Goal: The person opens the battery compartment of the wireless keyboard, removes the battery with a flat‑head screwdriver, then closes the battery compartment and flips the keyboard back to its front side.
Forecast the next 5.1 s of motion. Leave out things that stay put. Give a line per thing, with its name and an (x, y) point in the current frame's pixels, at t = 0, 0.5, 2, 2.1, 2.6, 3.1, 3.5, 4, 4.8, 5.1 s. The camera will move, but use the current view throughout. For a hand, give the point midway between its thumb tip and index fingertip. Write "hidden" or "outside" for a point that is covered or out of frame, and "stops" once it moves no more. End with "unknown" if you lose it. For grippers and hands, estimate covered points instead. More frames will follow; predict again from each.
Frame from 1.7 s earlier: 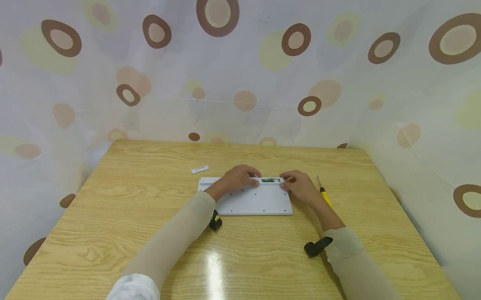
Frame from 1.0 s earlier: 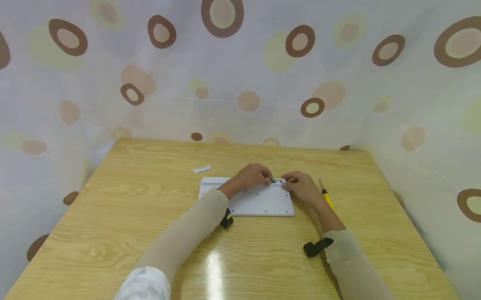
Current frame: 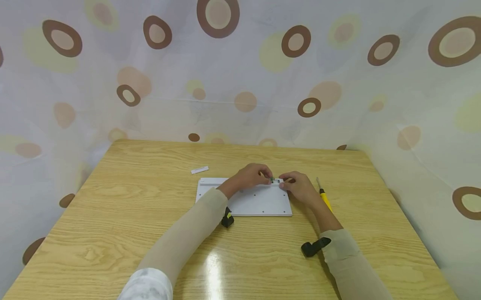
small green battery: (271, 179) (263, 173) (235, 169) stops
white battery cover: (199, 169) (199, 169) (199, 169) (199, 169) (199, 169) (199, 169) (200, 170) (202, 169) (210, 166) (222, 163)
left hand: (276, 178) (269, 173) (240, 167) (240, 168) (238, 166) (223, 162) (211, 165) (208, 169) (217, 165) (229, 163)

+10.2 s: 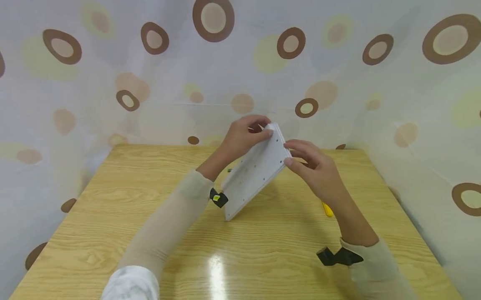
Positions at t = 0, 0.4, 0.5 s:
left hand: (276, 129) (268, 124) (267, 124)
right hand: (288, 154) (279, 149) (277, 149)

